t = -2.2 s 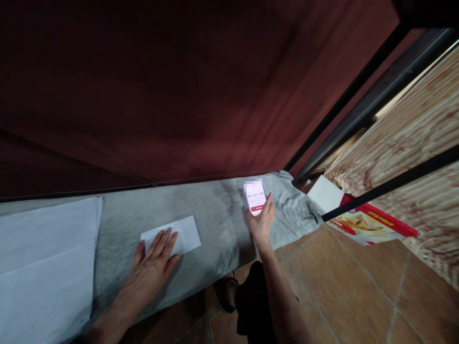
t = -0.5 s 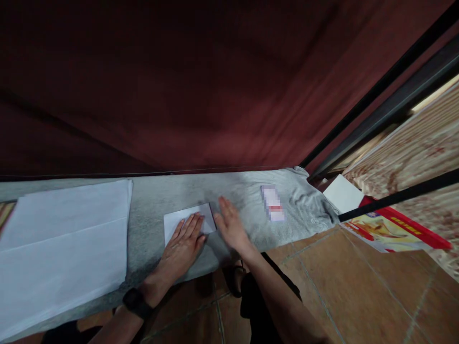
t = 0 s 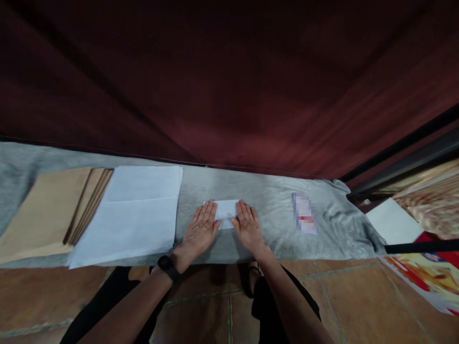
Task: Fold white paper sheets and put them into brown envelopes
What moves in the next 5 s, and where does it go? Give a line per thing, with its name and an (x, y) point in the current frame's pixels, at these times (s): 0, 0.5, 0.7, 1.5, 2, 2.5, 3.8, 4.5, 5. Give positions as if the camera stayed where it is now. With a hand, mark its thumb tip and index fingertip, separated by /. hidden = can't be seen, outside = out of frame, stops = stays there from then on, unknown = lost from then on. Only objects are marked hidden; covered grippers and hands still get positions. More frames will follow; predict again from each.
folded white paper: (225, 214) (225, 214) (225, 214) (222, 215) (223, 214) (224, 214) hidden (240, 204) (229, 219)
left hand: (217, 222)/(215, 207) (221, 229)/(225, 211) (225, 233)/(226, 214) (208, 214)/(207, 206) (212, 214)/(203, 198) (211, 212)/(203, 198) unknown
right hand: (234, 220)/(237, 205) (228, 221)/(228, 205) (224, 224)/(224, 208) (215, 235)/(223, 212) (229, 222)/(233, 203) (295, 212)/(313, 213) (294, 208)/(315, 205) (247, 207)/(241, 204) (253, 211)/(254, 202)

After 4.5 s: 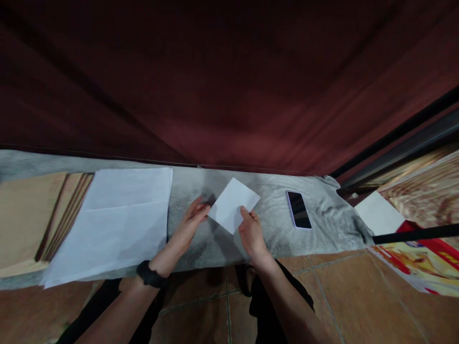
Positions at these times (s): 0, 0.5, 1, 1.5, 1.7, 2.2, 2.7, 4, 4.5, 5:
folded white paper: (234, 205) (223, 221) (222, 214) (222, 214) (222, 214) (222, 214) (222, 214) (224, 212) (226, 209) (219, 216)
left hand: (207, 208)/(204, 199) (209, 217)/(212, 198) (226, 219)/(223, 204) (218, 221)/(211, 205) (211, 221)/(206, 204) (230, 237)/(232, 217) (230, 238)/(227, 218) (209, 212)/(209, 201) (212, 215)/(209, 198) unknown
right hand: (241, 208)/(235, 205) (248, 211)/(248, 202) (224, 222)/(219, 207) (231, 217)/(233, 202) (236, 216)/(238, 203) (219, 224)/(219, 207) (228, 222)/(229, 206) (222, 224)/(221, 208) (240, 209)/(237, 203) (224, 220)/(224, 206)

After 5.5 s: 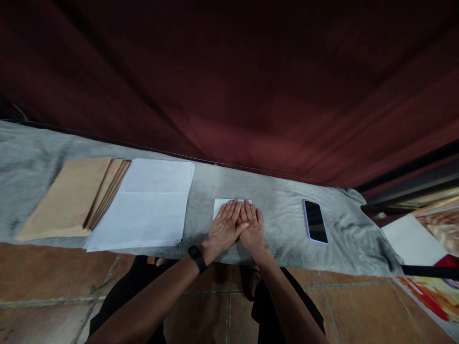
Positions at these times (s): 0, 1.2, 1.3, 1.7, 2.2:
left hand: (246, 225)/(240, 205) (241, 237)/(241, 217) (241, 237)/(240, 217) (239, 236)/(237, 215) (219, 217)/(218, 201)
right hand: (241, 221)/(238, 207) (235, 217)/(236, 203) (236, 217)/(237, 203) (242, 218)/(245, 203) (252, 215)/(255, 202)

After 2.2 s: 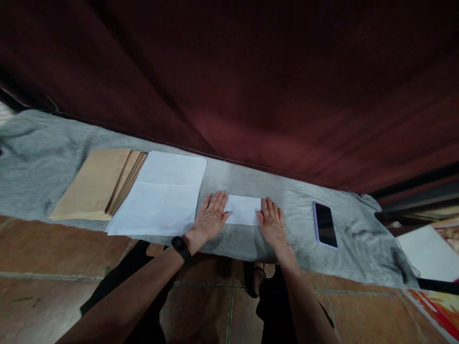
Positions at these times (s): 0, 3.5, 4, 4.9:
small bunch of brown envelopes: (92, 183) hidden hidden (219, 189)
right hand: (260, 213)/(264, 201) (241, 217)/(242, 204) (241, 217)/(242, 203) (243, 200)/(239, 198)

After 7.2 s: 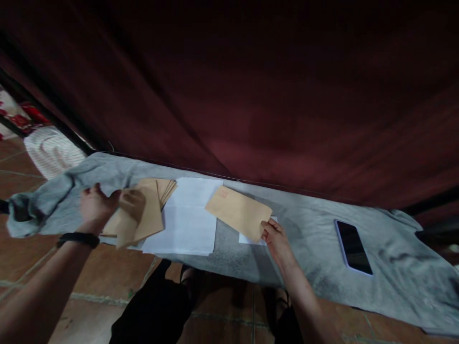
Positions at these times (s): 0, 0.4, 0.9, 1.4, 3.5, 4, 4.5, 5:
brown envelope: (239, 212) (232, 222) (240, 222) (242, 225) (252, 243) (219, 205) stops
left hand: (132, 186)/(118, 185) (241, 249)/(251, 211) (246, 241)/(257, 210) (242, 243)/(254, 211) (240, 248)/(264, 231) (220, 215)/(219, 188) stops
right hand: (260, 222)/(259, 219) (263, 226)/(257, 224) (268, 229)/(267, 227) (268, 230)/(270, 224) unknown

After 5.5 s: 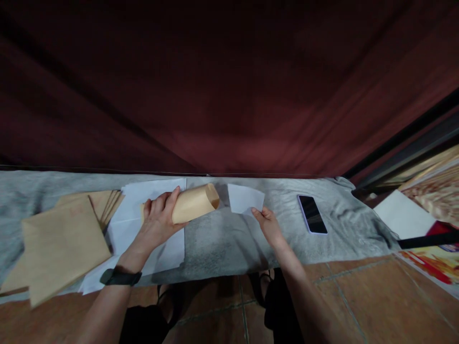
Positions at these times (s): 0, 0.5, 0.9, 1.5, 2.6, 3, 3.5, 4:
folded white paper: (246, 200) (241, 205) (257, 195) (268, 198) (268, 196) (264, 197) (265, 201) (258, 204)
brown envelope: (182, 207) (187, 206) (202, 213) (215, 215) (215, 220) (211, 216) stops
left hand: (187, 217)/(177, 189) (191, 217)/(181, 189) (204, 225)/(201, 194) (220, 228)/(218, 199) (220, 234)/(220, 203) (218, 230)/(216, 199) stops
right hand: (252, 209)/(248, 207) (252, 212)/(248, 206) (257, 204)/(261, 201) (259, 205)/(262, 203) (257, 205)/(259, 210) (251, 210)/(258, 218) (255, 211)/(258, 207) (267, 204)/(267, 205)

